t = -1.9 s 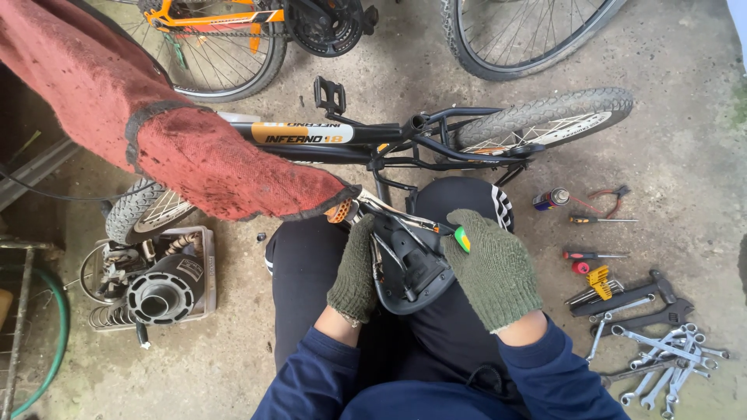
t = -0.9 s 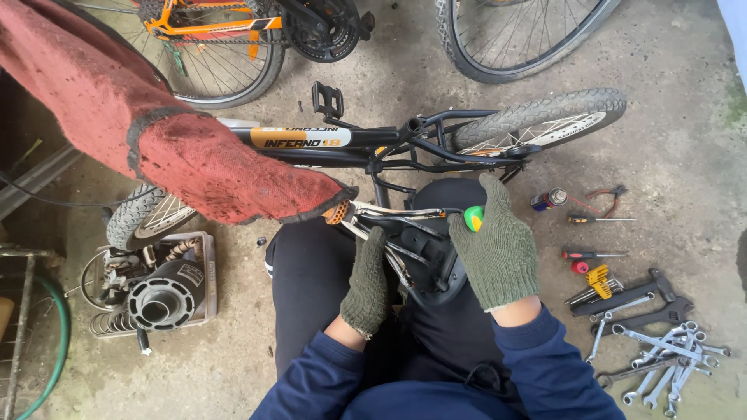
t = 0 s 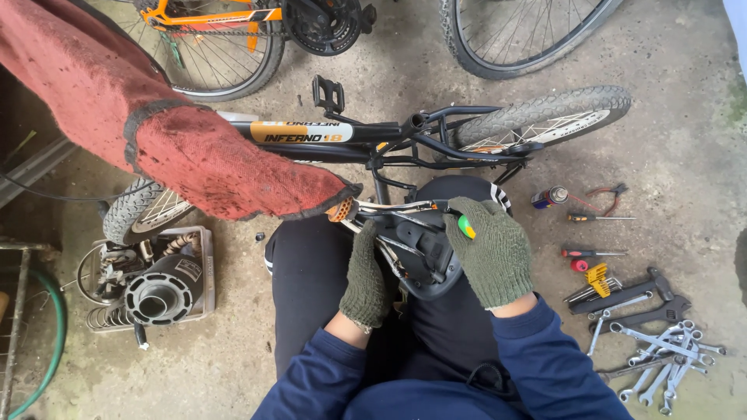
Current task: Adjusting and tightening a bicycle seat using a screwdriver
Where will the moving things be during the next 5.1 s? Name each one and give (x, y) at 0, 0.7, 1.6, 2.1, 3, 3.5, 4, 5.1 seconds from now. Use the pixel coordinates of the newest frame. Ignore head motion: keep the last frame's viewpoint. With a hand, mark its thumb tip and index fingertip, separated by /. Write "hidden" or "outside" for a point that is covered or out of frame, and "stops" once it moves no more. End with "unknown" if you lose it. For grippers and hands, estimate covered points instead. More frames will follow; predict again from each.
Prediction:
green and yellow screwdriver: (463, 224) (464, 226) (462, 227) (463, 226) (550, 251) (521, 251) (508, 246) (506, 248)
left hand: (363, 220)/(378, 221) (372, 226)/(393, 218) (376, 224)/(391, 220) (364, 247)/(374, 241) (357, 247)/(365, 236) (378, 221)/(386, 207) (379, 222)/(391, 208) (374, 225)/(379, 216)
right hand: (450, 224)/(455, 204) (443, 234)/(456, 208) (437, 232)/(450, 209) (443, 233)/(452, 206) (581, 234)/(626, 211) (538, 237)/(563, 226) (507, 239)/(531, 218) (492, 249)/(524, 225)

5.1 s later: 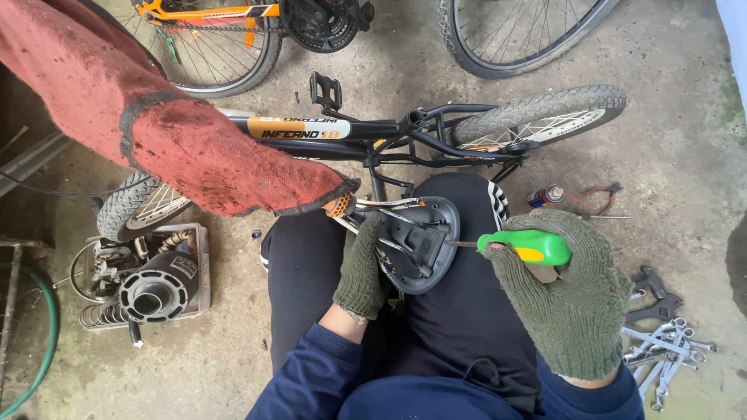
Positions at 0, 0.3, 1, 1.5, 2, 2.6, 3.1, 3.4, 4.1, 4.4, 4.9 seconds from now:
green and yellow screwdriver: (507, 245) (504, 244) (506, 255) (494, 255) (488, 238) (483, 247) (473, 242) (475, 241) (478, 241) (502, 240) (485, 233)
left hand: (372, 222)/(377, 213) (376, 222)/(375, 206) (376, 220)/(378, 210) (377, 219)/(377, 204) (375, 220)/(378, 203) (376, 221)/(378, 205) (380, 220)/(390, 208) (378, 220)/(390, 210) (380, 219)/(393, 211) (375, 220)/(375, 208) (397, 199)/(376, 202)
right hand: (492, 246)/(525, 222) (490, 243)/(529, 221) (479, 241)/(513, 242) (450, 257)/(468, 232) (442, 249)/(459, 220) (486, 251)/(477, 215) (481, 229)/(466, 210) (455, 263)/(451, 261) (471, 219)/(483, 200) (528, 214)/(544, 206) (485, 208)/(492, 194)

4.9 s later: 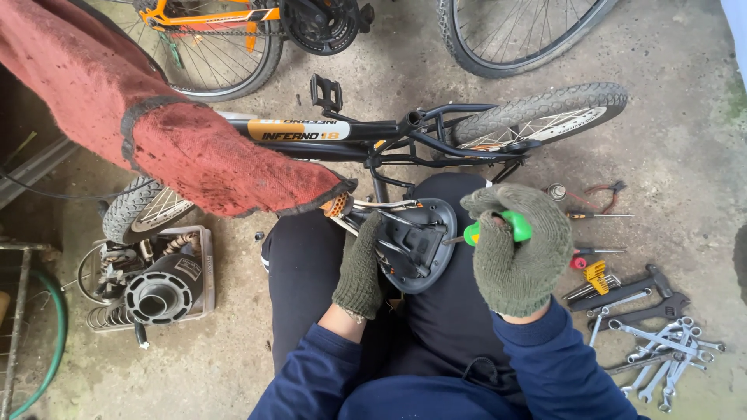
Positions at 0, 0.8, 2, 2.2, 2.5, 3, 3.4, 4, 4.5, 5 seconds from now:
green and yellow screwdriver: (481, 233) (467, 232) (452, 218) (458, 216) (463, 213) (478, 218) (462, 229) (465, 224) (469, 226) (480, 223)
left hand: (396, 200)/(376, 204) (376, 222)/(382, 213) (375, 222)/(380, 212) (377, 222)/(384, 210) (378, 224)/(385, 212) (380, 222)/(389, 212) (374, 222)/(381, 211) (376, 224)/(383, 213) (378, 225)/(388, 214) (374, 222)/(381, 210)
right hand: (480, 209)/(487, 194) (465, 227)/(462, 205) (427, 226)/(446, 196) (437, 229)/(451, 191) (457, 223)/(463, 182) (456, 229)/(484, 191) (454, 242)/(462, 205) (465, 237)/(466, 197) (462, 240)/(473, 196) (465, 227)/(489, 193)

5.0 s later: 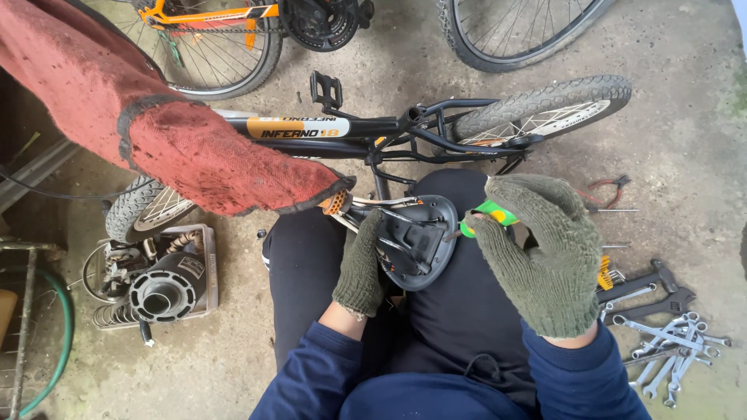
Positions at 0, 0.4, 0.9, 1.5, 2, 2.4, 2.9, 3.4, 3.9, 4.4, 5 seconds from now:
green and yellow screwdriver: (482, 218) (471, 232) (487, 223) (491, 217) (488, 223) (493, 225) (487, 234) (493, 229) (495, 224) (496, 220) (492, 227)
right hand: (466, 223)/(491, 188) (453, 238)/(466, 204) (482, 227)/(494, 180) (479, 222)/(518, 187) (483, 231)/(514, 194) (495, 229)/(520, 194) (480, 235)/(507, 204) (490, 233)/(518, 199) (489, 231)/(539, 186) (506, 227)/(542, 181) (495, 232)/(522, 199)

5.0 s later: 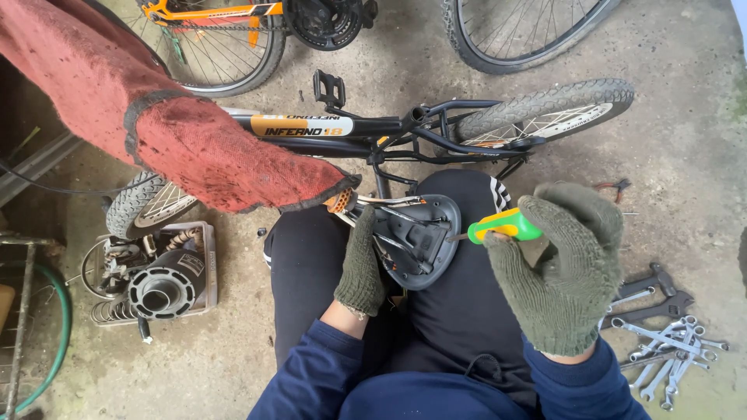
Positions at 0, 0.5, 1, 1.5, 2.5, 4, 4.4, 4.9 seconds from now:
green and yellow screwdriver: (496, 228) (493, 230) (491, 232) (489, 237) (476, 239) (494, 228) (491, 237) (503, 232)
left hand: (371, 216)/(377, 207) (376, 218)/(377, 206) (397, 224)/(339, 198) (395, 226)/(373, 192) (398, 220)/(371, 186) (396, 225)/(370, 191) stops
right hand: (498, 232)/(527, 199) (487, 237)/(525, 204) (483, 237)/(516, 207) (472, 244)/(505, 210) (463, 242)/(471, 210) (476, 224)/(523, 191) (481, 235)/(511, 216) (505, 234)/(536, 201)

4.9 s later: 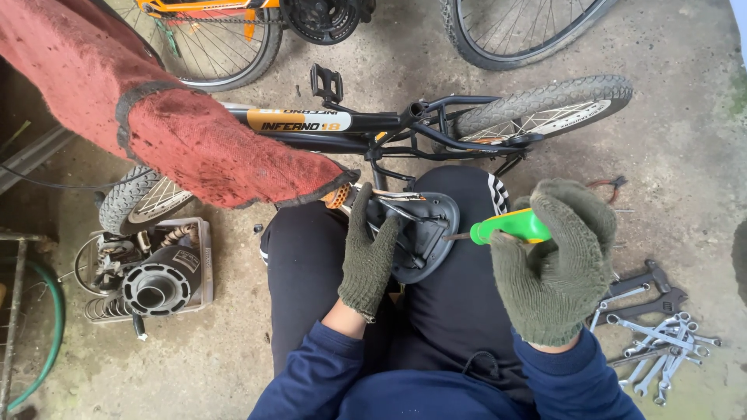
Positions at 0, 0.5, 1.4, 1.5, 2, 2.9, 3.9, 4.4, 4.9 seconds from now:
green and yellow screwdriver: (502, 229) (489, 236) (489, 230) (488, 233) (482, 245) (492, 247) (495, 244) (491, 244) (478, 253)
right hand: (504, 231)/(535, 198) (480, 241)/(512, 218) (496, 237)/(511, 208) (490, 242)/(509, 214) (467, 259)/(493, 228) (489, 258)/(513, 233) (497, 251)/(531, 227) (483, 256)/(516, 222) (471, 271)/(489, 243)

